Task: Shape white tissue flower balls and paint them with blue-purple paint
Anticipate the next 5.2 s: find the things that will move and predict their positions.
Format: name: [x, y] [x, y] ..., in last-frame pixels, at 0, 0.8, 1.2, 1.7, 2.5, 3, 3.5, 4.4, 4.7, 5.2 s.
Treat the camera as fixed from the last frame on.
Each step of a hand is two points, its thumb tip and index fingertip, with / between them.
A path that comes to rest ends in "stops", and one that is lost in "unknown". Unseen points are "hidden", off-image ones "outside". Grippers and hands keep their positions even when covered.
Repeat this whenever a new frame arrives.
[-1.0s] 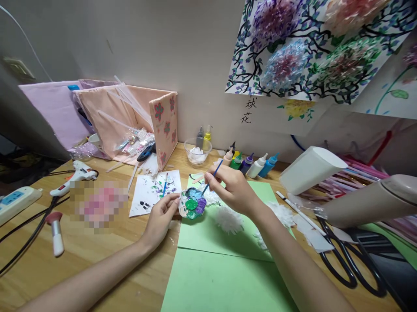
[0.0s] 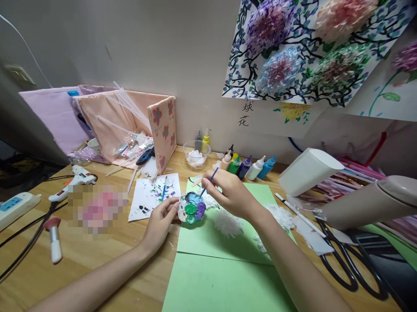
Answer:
thin blue paintbrush: [208, 182] [216, 177] [216, 172] [216, 172] [216, 172] [215, 171] [218, 169] [208, 183] [209, 184] [210, 186]
right hand: [204, 182]/[205, 190] [215, 172]/[213, 181] [221, 164]/[218, 172] [217, 167]/[216, 176] [218, 167]/[217, 176] [219, 166]/[216, 173] [222, 163]/[221, 174] [203, 184]/[204, 192] [204, 184]/[205, 193] [208, 182]/[209, 191]

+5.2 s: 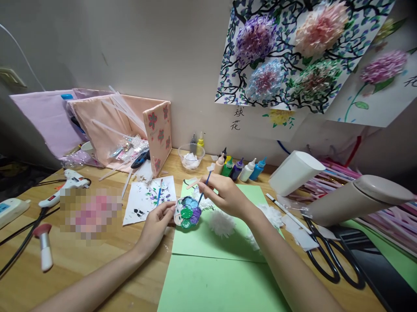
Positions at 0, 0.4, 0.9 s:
thin blue paintbrush: [204, 188] [226, 171] [219, 175]
right hand: [201, 184]/[203, 193] [226, 167]/[220, 175] [219, 171]/[216, 180]

